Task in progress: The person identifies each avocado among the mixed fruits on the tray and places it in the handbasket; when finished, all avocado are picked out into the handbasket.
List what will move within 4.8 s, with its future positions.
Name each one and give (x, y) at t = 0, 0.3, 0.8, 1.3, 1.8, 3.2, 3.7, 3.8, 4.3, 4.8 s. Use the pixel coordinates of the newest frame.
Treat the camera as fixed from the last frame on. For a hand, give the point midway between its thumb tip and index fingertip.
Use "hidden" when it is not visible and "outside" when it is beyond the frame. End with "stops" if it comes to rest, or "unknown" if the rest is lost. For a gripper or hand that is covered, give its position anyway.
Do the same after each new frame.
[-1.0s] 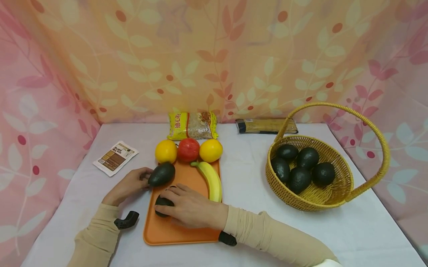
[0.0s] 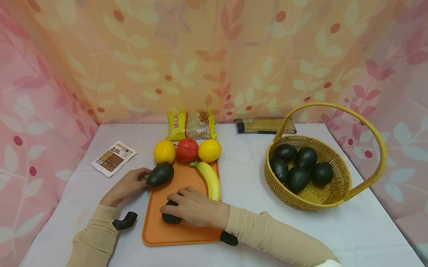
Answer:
dark green avocado: (173, 211) (177, 207) (208, 176) (281, 158) (317, 175) (317, 190) stops
right hand: (167, 218) (171, 214) (204, 181) (280, 158) (315, 176) (318, 186) (318, 186) (317, 186) (292, 162) (234, 162)

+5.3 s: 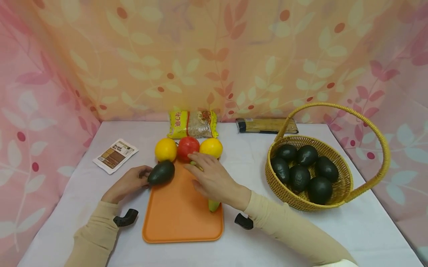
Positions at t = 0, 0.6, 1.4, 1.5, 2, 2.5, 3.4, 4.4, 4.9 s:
dark green avocado: (161, 173) (161, 174) (168, 189) (168, 192) (170, 195) (187, 172) (300, 159) (297, 182) (299, 185)
right hand: (187, 174) (163, 186) (162, 188) (163, 193) (167, 197) (186, 174) (300, 161) (292, 185) (296, 185)

